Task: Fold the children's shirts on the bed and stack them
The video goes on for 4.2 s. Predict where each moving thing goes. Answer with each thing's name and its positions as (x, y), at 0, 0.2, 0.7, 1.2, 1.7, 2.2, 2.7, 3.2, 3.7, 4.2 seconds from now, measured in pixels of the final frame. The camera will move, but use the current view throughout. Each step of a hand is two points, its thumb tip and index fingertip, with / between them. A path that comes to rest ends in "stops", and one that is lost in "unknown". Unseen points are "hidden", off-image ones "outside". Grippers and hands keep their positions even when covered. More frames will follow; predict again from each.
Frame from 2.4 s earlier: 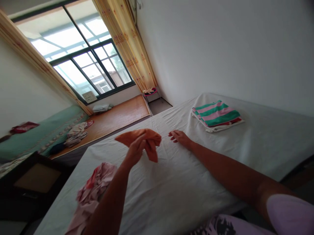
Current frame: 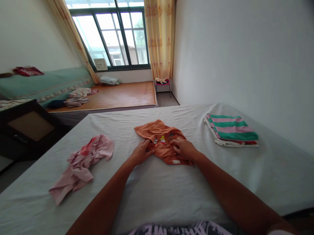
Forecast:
orange children's T-shirt: (163, 142) (164, 144) (163, 146) (167, 156) (165, 109) (160, 142) (156, 134) (156, 145) (147, 103) (162, 153)
left hand: (154, 151)/(154, 142) (144, 140)/(145, 138) (141, 146)/(142, 142) (134, 140)/(136, 142) (132, 105)/(128, 96) (145, 162)/(145, 160) (124, 148)/(127, 144) (117, 158)/(121, 157) (89, 93)/(89, 89) (124, 189)/(131, 190)
right hand: (174, 149)/(170, 145) (187, 134)/(185, 134) (186, 143)/(184, 140) unknown

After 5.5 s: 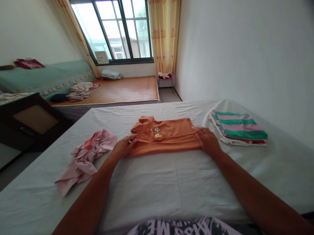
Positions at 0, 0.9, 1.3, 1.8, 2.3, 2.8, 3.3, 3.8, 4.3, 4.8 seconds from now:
left hand: (137, 141)/(138, 137) (139, 143)/(141, 132) (136, 140)/(144, 139) (135, 138)/(138, 127) (137, 140)/(143, 137) (136, 136)/(140, 137) (145, 141)/(147, 142) (143, 142)/(144, 136) stops
right hand: (196, 137)/(191, 129) (186, 144)/(182, 140) (154, 139)/(153, 130) (158, 135)/(154, 134) (162, 136)/(153, 135) (157, 139)/(154, 140) (156, 141)/(153, 145) (156, 139)/(153, 135) (180, 125)/(180, 121) unknown

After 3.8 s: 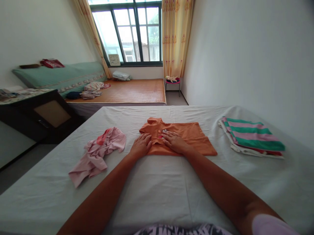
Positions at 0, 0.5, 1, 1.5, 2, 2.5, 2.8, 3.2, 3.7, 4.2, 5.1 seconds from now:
left hand: (152, 142)/(153, 137) (151, 142)/(153, 137) (151, 142)/(152, 136) (150, 142)/(152, 136) (150, 141)/(152, 136) (150, 137)/(152, 133) (148, 133)/(148, 133) (152, 123)/(151, 119) (159, 120)/(158, 120) (151, 140)/(159, 140) (150, 145)/(154, 142)
right hand: (164, 140)/(162, 136) (189, 128)/(189, 125) unknown

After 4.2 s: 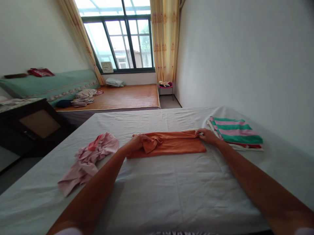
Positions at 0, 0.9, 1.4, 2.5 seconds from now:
left hand: (144, 143)/(151, 142) (142, 148)/(146, 145) (141, 140)/(144, 139) (151, 139)/(155, 139)
right hand: (200, 136)/(196, 136) (175, 139)/(173, 137) (176, 138)/(173, 137) (176, 138)/(174, 139)

